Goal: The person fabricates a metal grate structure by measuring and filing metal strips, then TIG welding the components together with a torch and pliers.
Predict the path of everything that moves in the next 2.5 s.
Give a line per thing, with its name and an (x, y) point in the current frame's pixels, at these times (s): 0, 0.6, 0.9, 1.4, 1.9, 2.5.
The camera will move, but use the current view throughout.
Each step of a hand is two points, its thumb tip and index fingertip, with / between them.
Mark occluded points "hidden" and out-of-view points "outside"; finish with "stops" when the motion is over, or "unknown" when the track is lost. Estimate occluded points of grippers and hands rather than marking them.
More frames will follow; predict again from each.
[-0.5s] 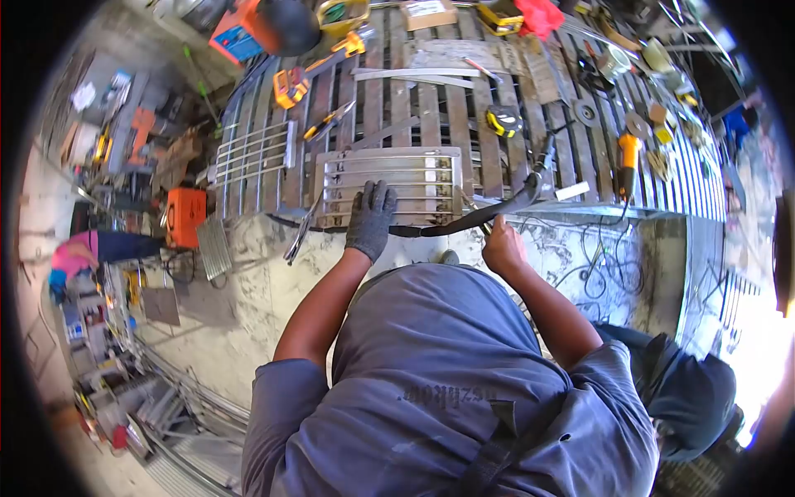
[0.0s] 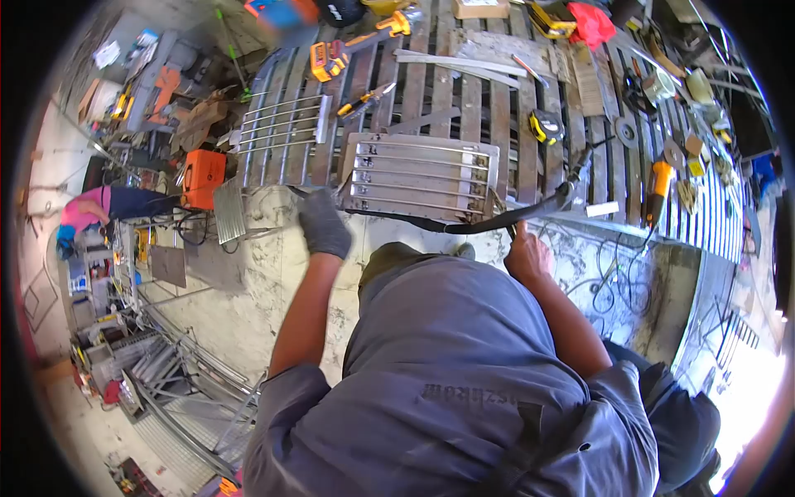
metal grate with flat frame: (420, 178) (420, 178) (420, 178) (420, 178) (420, 178) (431, 152)
silver locking pliers: (337, 195) (337, 195) (321, 210) (395, 85) (406, 65) (406, 65)
dark worn locking pliers: (504, 216) (508, 216) (521, 271) (540, 173) (507, 122) (507, 122)
left hand: (342, 218)/(331, 194) (320, 214)/(317, 217) (300, 219)/(295, 215) (381, 99)/(378, 89) (425, 210)/(438, 176) (398, 157)/(427, 139)
right hand: (516, 248)/(520, 228) (533, 229)/(533, 228) (536, 265)/(541, 263) (573, 192)/(571, 187) (533, 159)/(540, 139) (536, 215)/(549, 195)

